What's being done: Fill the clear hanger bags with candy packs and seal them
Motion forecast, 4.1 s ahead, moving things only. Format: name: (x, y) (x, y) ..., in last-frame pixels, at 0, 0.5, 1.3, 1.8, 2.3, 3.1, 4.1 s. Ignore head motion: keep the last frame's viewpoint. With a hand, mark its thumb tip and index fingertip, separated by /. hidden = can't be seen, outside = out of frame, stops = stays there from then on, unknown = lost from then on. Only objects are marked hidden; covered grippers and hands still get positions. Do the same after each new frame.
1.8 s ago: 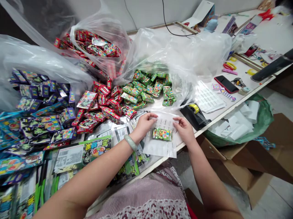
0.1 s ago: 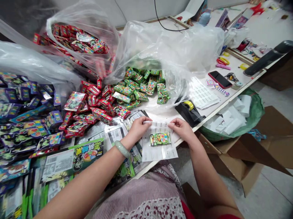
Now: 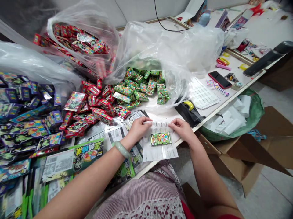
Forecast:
left hand: (152, 124)/(152, 123) (154, 125)/(154, 125) (154, 126)/(154, 126) (153, 127)/(154, 127) (153, 127)/(154, 128) (152, 126)/(152, 127) (141, 129)/(141, 123)
right hand: (168, 125)/(171, 126) (163, 128)/(164, 124) (160, 128)/(161, 127) (159, 127)/(161, 125) (160, 127)/(161, 124) (164, 128)/(164, 125) (167, 126)/(164, 120)

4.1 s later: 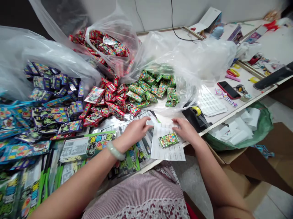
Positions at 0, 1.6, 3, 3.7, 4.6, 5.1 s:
clear printed sleeve with green candy pack: (168, 142) (107, 205) stops
black and green printed hanger bag: (87, 147) (89, 152) (80, 157) (87, 153) (82, 164) (82, 162)
green candy pack: hidden hidden (106, 147) (109, 149) (107, 153) (101, 149)
left hand: (150, 126)/(151, 121) (90, 168)/(95, 141) (103, 153)/(105, 146) (87, 167)/(84, 139) (90, 179)/(81, 148) (93, 175)/(78, 147)

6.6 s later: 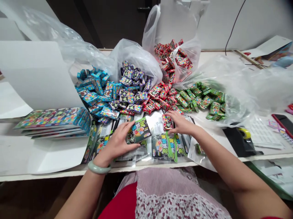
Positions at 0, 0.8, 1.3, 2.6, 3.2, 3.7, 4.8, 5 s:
black and green printed hanger bag: (136, 133) (143, 139) (134, 135) (122, 136) (131, 138) (135, 139) (103, 152) (104, 154)
red candy pack: (168, 122) (162, 137) hidden hidden hidden hidden hidden hidden
left hand: (138, 143)/(135, 122) (144, 150)/(144, 127) (138, 148)/(133, 123) (127, 146)/(121, 125) (134, 151)/(131, 127) (139, 152)/(135, 128) (110, 169)/(100, 141) (112, 170)/(101, 142)
right hand: (168, 131)/(165, 115) (163, 147)/(154, 127) (152, 122)/(150, 120) (165, 128)/(162, 119) (158, 139)/(148, 124) (149, 141)/(142, 123) (112, 118)/(113, 114) (107, 122)/(108, 117)

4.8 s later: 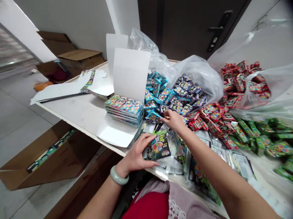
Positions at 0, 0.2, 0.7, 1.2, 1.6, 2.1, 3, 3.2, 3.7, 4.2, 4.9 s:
black and green printed hanger bag: (156, 148) (156, 150) (167, 142) (184, 147) (190, 145) (207, 183) (204, 190) (199, 193) (194, 206) (196, 207) (197, 208)
blue candy pack: (158, 116) (156, 119) (208, 126) (208, 150) (205, 138) (211, 158) (207, 165) (200, 164) hidden hidden hidden
left hand: (158, 167)/(156, 137) (159, 168)/(157, 139) (167, 156)/(168, 133) (181, 159)/(188, 136) (191, 159)/(191, 131) (201, 168)/(197, 151) (198, 177)/(200, 162) (194, 181)/(195, 165) (143, 156)/(141, 145) (151, 173)/(153, 159) (190, 192)/(184, 158)
right hand: (160, 119)/(162, 116) (156, 121)/(158, 117) (208, 132)/(213, 116) (209, 149)/(206, 135) (206, 150)/(204, 136) (214, 165)/(207, 155) (211, 177)/(205, 166) (205, 181)/(200, 166) (203, 214)/outside unknown

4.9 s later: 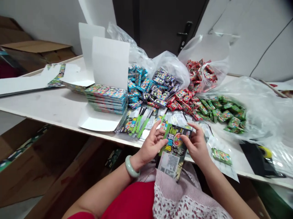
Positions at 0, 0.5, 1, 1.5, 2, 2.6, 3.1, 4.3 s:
black and green printed hanger bag: (174, 150) (178, 149) (181, 149) (180, 149) (180, 151) (183, 146) (184, 145) (184, 149)
left hand: (169, 141)/(163, 122) (174, 140)/(173, 123) (178, 128)/(178, 125) (181, 128)/(177, 129) (178, 135)/(179, 135) (178, 128)/(178, 127) (179, 128)/(178, 126) (187, 133)/(182, 127)
right hand: (182, 135)/(188, 123) (189, 137)/(190, 130) (191, 132)/(191, 131) (185, 129)/(187, 133) (190, 137)/(189, 137) (224, 135)/(219, 133) (223, 139)/(222, 141) (185, 129)/(186, 130)

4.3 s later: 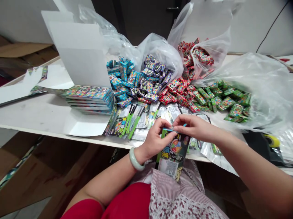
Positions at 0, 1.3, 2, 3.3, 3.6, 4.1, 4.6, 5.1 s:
black and green printed hanger bag: (173, 153) (167, 134) (174, 122) (176, 119) (173, 124) (175, 148) (179, 159) (184, 152)
left hand: (175, 134)/(170, 127) (163, 142)/(161, 127) (165, 131)/(164, 117) (166, 119)/(169, 114) (172, 118)/(172, 117) (166, 130)/(166, 115) (172, 131)/(173, 130) (174, 127)/(172, 125)

